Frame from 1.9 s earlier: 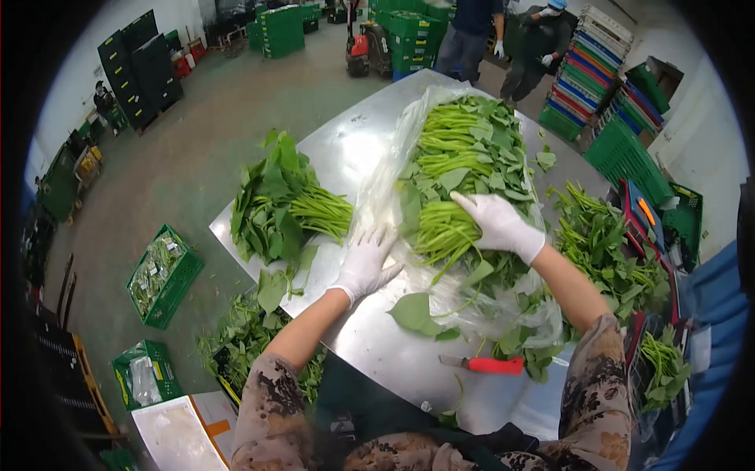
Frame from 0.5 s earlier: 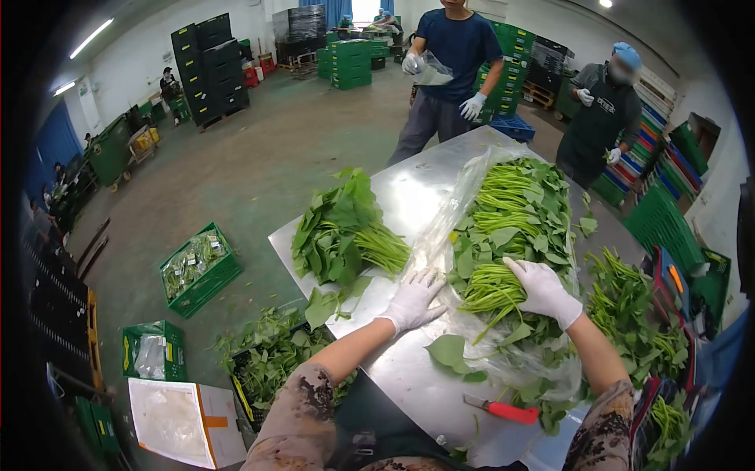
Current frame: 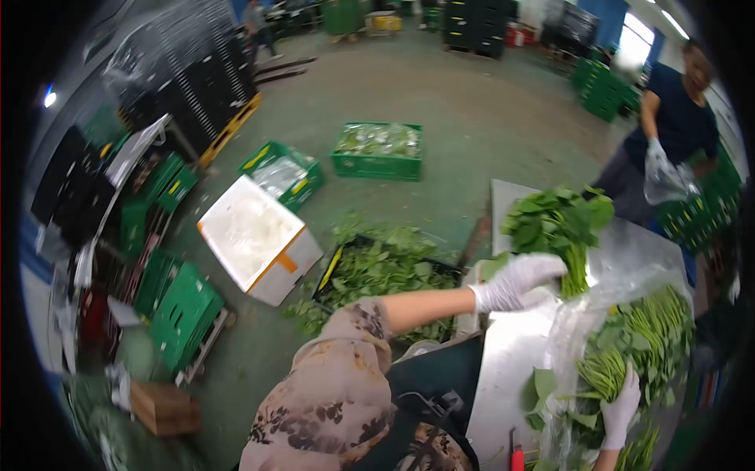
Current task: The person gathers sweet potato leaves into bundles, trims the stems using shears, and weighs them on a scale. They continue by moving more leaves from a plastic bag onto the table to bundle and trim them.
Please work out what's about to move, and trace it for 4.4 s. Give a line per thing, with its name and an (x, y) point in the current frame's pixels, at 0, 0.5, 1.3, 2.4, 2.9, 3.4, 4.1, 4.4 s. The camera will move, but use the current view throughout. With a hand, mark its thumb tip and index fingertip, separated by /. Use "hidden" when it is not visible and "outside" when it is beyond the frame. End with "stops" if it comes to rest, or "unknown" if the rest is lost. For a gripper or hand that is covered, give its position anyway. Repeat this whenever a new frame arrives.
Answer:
bundle of sweet potato leaves: (605, 383) (610, 378) (626, 390) (609, 436) (586, 416) (538, 406) (550, 434) (551, 434)
left hand: (543, 295)/(559, 267) (294, 173)/(282, 174) (388, 179)/(388, 170) (633, 376)/(642, 372) (564, 447)/(606, 405) (542, 434)/(562, 408) (528, 459)/(578, 433) (522, 467)/(564, 448)
right hand: (606, 400)/(632, 364) (606, 400)/(631, 362) (620, 409)/(651, 374) (609, 439)/(652, 415) (582, 419)/(635, 397) (524, 441)/(583, 413) (534, 441)/(612, 426) (545, 438)/(608, 421)

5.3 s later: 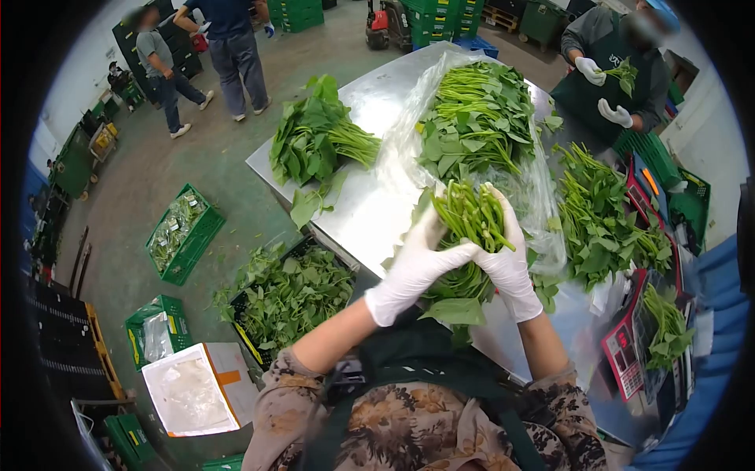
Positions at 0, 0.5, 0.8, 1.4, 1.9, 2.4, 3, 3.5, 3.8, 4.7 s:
bundle of sweet potato leaves: (462, 245) (457, 248) (448, 241) (324, 273) (289, 331) (298, 329) (274, 321) (277, 333) (272, 342) (248, 360)
red-handled utility knife: (500, 285) (500, 285) (500, 285) (500, 285) (500, 285) (500, 285) (500, 285) (493, 282) (324, 311) (310, 295)
left hand: (477, 251)/(450, 189) (468, 250)/(445, 200) (484, 293)/(480, 226) (339, 263)/(336, 207) (281, 305)/(293, 267) (298, 321)/(307, 289) (255, 306)/(261, 280) (271, 320)/(281, 297) (271, 342)/(281, 317) (244, 368)/(260, 347)
right hand: (461, 240)/(490, 185) (463, 248)/(489, 190) (457, 248)/(482, 183) (336, 296)/(333, 197) (244, 305)/(242, 281) (249, 292)/(263, 281) (467, 240)/(473, 229) (490, 289)/(490, 270) (327, 321)/(327, 307) (303, 303)/(316, 294)

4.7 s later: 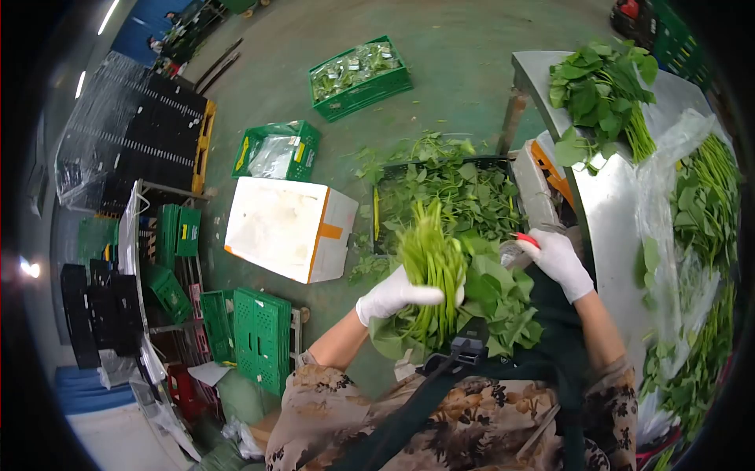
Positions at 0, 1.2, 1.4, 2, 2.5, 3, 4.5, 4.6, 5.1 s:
bundle of sweet potato leaves: (446, 283) (431, 277) (436, 282) (443, 266) (499, 267) (637, 122) (625, 120) stops
red-handled utility knife: (526, 240) (479, 259) (505, 246) (530, 235) (578, 235) (671, 288) (649, 352) stops
left hand: (447, 297)/(462, 271) (471, 289)/(473, 258) (466, 307)/(470, 273) (474, 309)/(474, 274) (521, 286)/(525, 252) (652, 190)/(671, 161) (658, 230)/(677, 210) (657, 238)/(676, 222) (654, 265)/(669, 249)
right hand: (516, 243)/(528, 241) (477, 278)/(497, 258) (504, 258)/(521, 252) (514, 247)/(533, 246) (551, 240)/(545, 245) (651, 277)/(642, 279) (707, 256)/(716, 250) stops

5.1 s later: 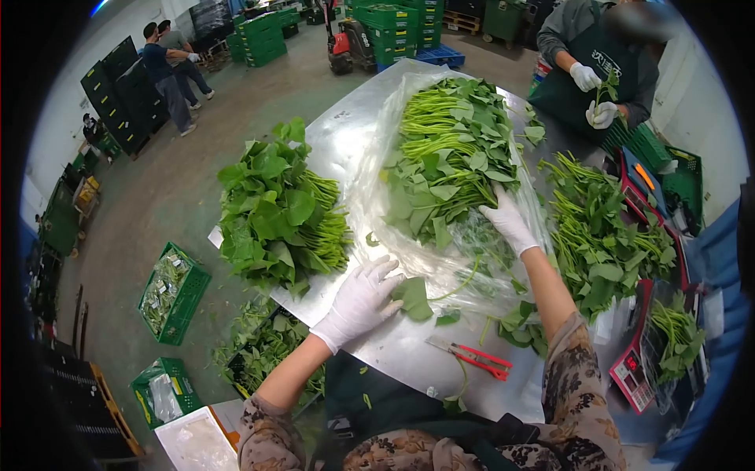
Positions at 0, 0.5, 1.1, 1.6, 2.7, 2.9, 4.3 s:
bundle of sweet potato leaves: (446, 205) (433, 205) (433, 211) (414, 245) (393, 304) (400, 303) (414, 340)
left hand: (399, 304)/(401, 277) (407, 303)/(409, 280) (453, 291)/(473, 251) (430, 282)/(448, 254) (363, 245)/(369, 240) (371, 259)/(378, 255) (435, 291)/(445, 281)
right hand: (482, 207)/(492, 181) (473, 228)/(486, 196) (464, 249)/(470, 225) (471, 262)/(467, 263) (450, 154)/(450, 132) (454, 157)/(451, 133) (447, 262)/(442, 248)

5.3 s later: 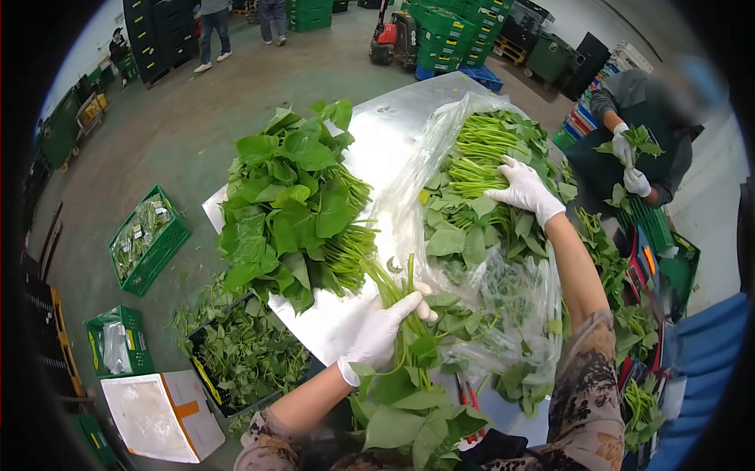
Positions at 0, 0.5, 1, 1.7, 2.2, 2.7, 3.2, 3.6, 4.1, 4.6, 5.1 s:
bundle of sweet potato leaves: (410, 359) (412, 361) (405, 366) (444, 370) (410, 401) (394, 428) (334, 458) (306, 464) outside outside outside
left hand: (417, 295)/(425, 290) (419, 296)/(428, 293) (412, 299)/(420, 299) (447, 294)/(447, 282) (403, 343)/(421, 320) (395, 400)/(418, 333) (374, 418)/(360, 348) (356, 462)/(336, 396) outside/(319, 426) outside/(304, 431) (263, 458)/(252, 407)
right hand: (488, 195)/(500, 171) (500, 213)/(505, 176) (524, 209)/(530, 175) (597, 250)/(604, 206) (435, 386)/(451, 341) (431, 399)/(441, 356) (352, 458)/(369, 394) (311, 456)/(326, 403) outside/(304, 422) outside/(278, 431) (348, 456)/(360, 412)

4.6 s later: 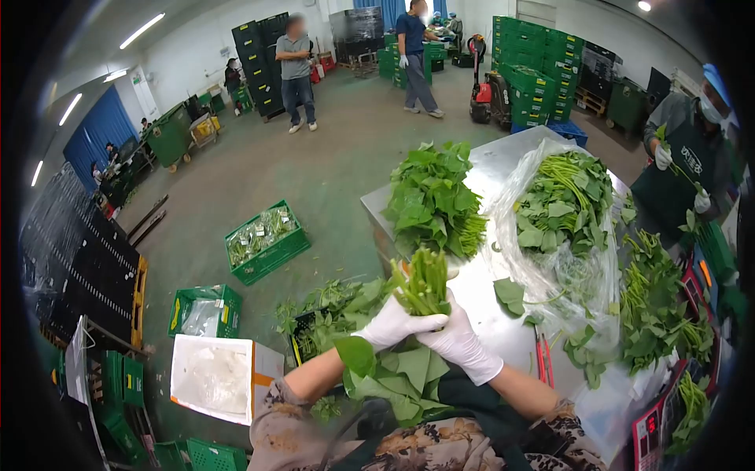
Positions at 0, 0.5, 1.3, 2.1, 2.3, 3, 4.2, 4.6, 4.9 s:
red-handled utility knife: (543, 357) (543, 357) (476, 318) (358, 331) (354, 330) (389, 326) (395, 310) (342, 323) (379, 301)
bundle of sweet potato leaves: (407, 336) (391, 335) (337, 330) (317, 365) (317, 365) (305, 373) (278, 372) (283, 351) (281, 350)
left hand: (447, 322)/(447, 270) (409, 297)/(410, 270) (354, 295)/(357, 283) (344, 342)/(350, 331) (347, 344)/(351, 334) (327, 343)/(330, 335) (317, 349)/(315, 333) (331, 344)/(323, 328) (333, 345)/(324, 329)
right hand: (411, 326)/(424, 284) (459, 325)/(474, 289) (481, 318)/(472, 312) (366, 336)/(359, 325) (363, 336)/(359, 325) (390, 332)/(392, 327) (396, 315)/(396, 312) (355, 328)/(353, 317) (382, 309)/(385, 304)

